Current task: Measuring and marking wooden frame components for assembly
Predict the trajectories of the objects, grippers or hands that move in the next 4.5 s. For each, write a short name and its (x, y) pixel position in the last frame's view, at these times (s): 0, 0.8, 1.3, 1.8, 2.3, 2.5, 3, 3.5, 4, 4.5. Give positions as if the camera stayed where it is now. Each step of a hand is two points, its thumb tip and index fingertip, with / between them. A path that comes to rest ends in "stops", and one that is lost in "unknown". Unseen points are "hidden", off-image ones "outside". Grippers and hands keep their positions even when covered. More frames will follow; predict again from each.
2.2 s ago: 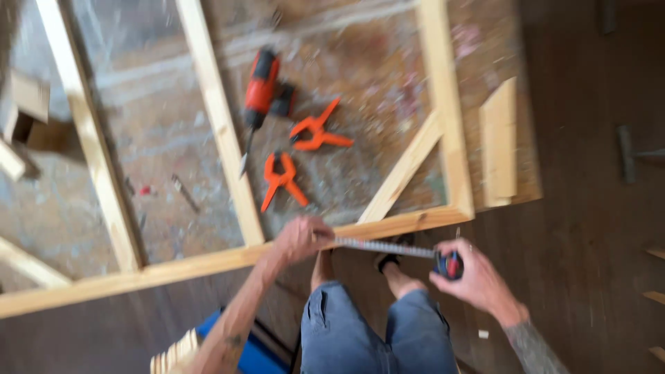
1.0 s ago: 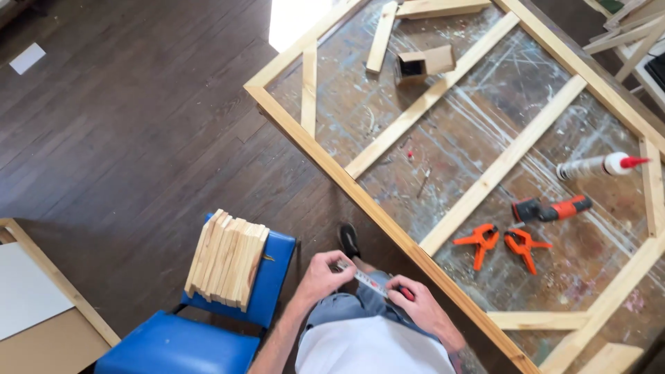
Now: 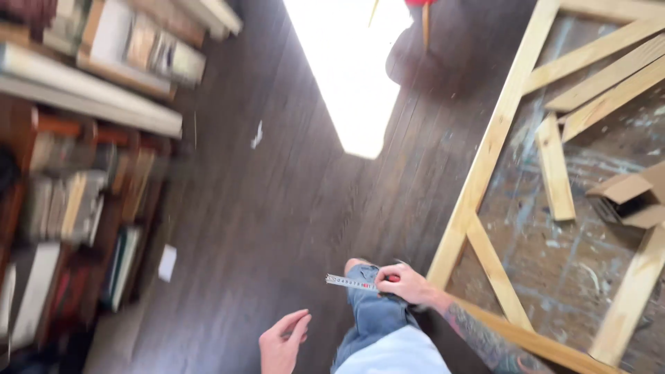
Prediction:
black tape measure: (388, 283) (459, 21) (494, 8) outside outside outside outside outside outside outside
red and black marking pencil: (393, 277) (464, 26) (494, 20) outside outside outside outside outside outside outside
left hand: (308, 319)/(308, 313) outside (592, 20)/outside (628, 40)/outside (630, 62)/outside outside outside outside outside outside
right hand: (378, 286)/(380, 291) (451, 12)/(444, 13) (501, 4)/(493, 2) outside outside outside outside outside/(547, 7) outside/(567, 2) outside

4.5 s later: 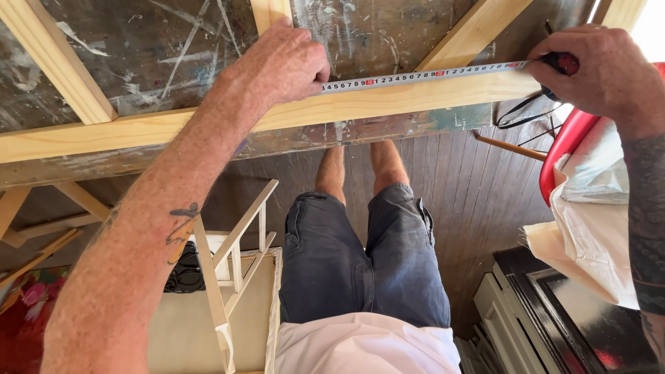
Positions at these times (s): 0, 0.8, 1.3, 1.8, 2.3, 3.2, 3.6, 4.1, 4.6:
black tape measure: (553, 63) (549, 76) (546, 78) (543, 88) (504, 89) (506, 91) (511, 89) (540, 93) (467, 162)
red and black marking pencil: (564, 61) (560, 75) (560, 76) (459, 121) (345, 111) (348, 106) (349, 107) (577, 95) (512, 132)
left hand: (321, 90)/(317, 86) (320, 82)/(316, 89) (314, 78)/(312, 91) (319, 67)/(304, 80) (329, 62)/(315, 74) (340, 60)/(325, 69) (344, 61)/(328, 68) (337, 71)/(324, 71) (228, 100)/(226, 107)
right hand: (529, 67)/(534, 62) (524, 69)/(527, 65) (514, 72)/(525, 64) (422, 115)/(407, 113) (315, 106)/(318, 99) (318, 101)/(323, 97) (320, 103)/(324, 97) (521, 109)/(545, 82) (480, 168)/(476, 119)

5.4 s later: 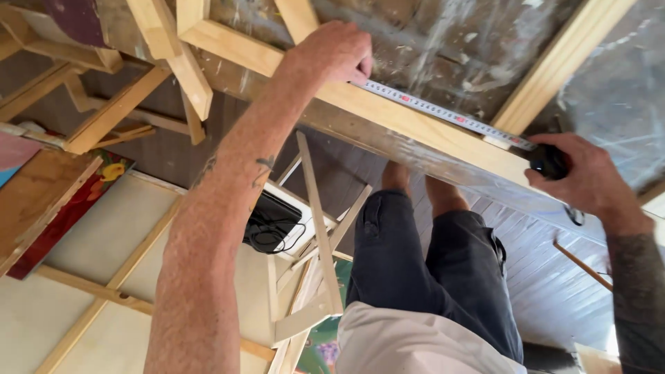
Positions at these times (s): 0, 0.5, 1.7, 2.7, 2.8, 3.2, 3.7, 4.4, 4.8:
black tape measure: (549, 161) (544, 158) (524, 159) (496, 139) (505, 146) (517, 147) stops
red and black marking pencil: (664, 225) (563, 155) (547, 138) (446, 125) (451, 133) (455, 128) (469, 124) (453, 138) (446, 140)
left hand: (365, 89)/(364, 78) (354, 77)/(352, 73) (353, 78)/(353, 70) (356, 73)/(355, 67) (355, 74)/(354, 65) (359, 71)/(356, 66) (354, 71)/(353, 68) stops
right hand: (532, 176)/(531, 140) (521, 171)/(529, 137) (501, 168)/(516, 128) (428, 118)/(425, 121) (434, 119)/(435, 120) (447, 115)/(439, 116) (460, 112)/(457, 103) (444, 126)/(447, 115) (440, 123)/(439, 122)

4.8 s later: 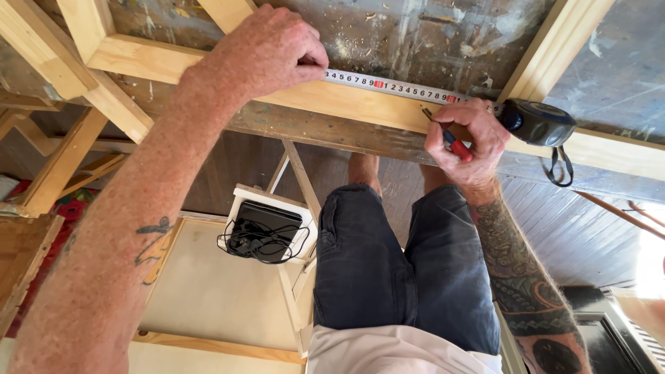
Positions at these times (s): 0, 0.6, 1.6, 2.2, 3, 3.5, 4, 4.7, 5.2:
black tape measure: (537, 123) (536, 122) (535, 121) (503, 120) outside outside stops
red and black marking pencil: (450, 139) (449, 136) (446, 135) (522, 146) outside (659, 29) outside hidden hidden
left hand: (323, 74)/(316, 73) (316, 68)/(311, 78) (313, 67)/(309, 77) (316, 79)/(309, 77) (282, 94)/(272, 79) outside outside unknown
right hand: (438, 118)/(438, 119) (435, 116)/(436, 118) (432, 116)/(434, 118) (484, 129)/(493, 119) outside outside outside unknown

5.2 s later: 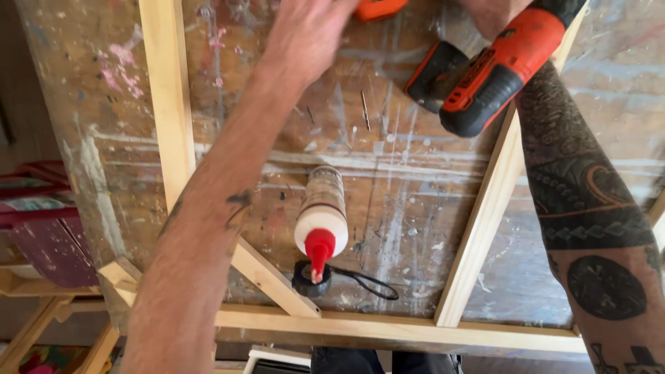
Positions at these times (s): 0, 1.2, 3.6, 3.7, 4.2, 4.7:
red and black marking pencil: hidden (418, 72) hidden (457, 206) (469, 219) (470, 221)
orange and black cordless drill: (499, 71) (387, 53) hidden hidden (396, 124) (396, 124)
long wooden crossbar: (486, 208) (486, 208) hidden (428, 241) (450, 198) (449, 201)
right hand: (480, 68)/(483, 41) (379, 88)/(388, 55) unknown

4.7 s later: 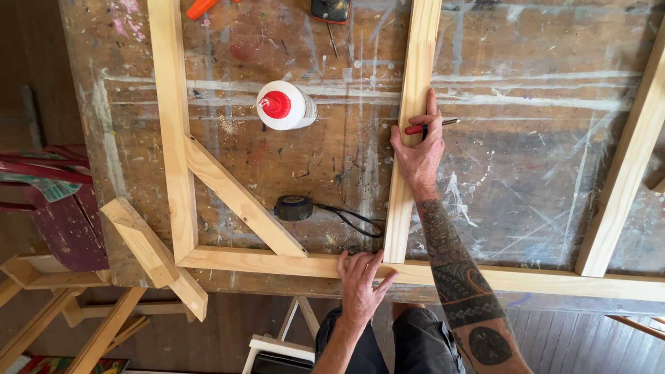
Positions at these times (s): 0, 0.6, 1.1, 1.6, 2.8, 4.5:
long wooden crossbar: (412, 125) (412, 125) (411, 125) (412, 126) (404, 164) (396, 167)
left hand: (397, 271)/(383, 252) (398, 271)/(383, 252) (398, 272)/(383, 252) (399, 272)/(383, 251) (402, 282)/(389, 256) (398, 317)/(370, 295)

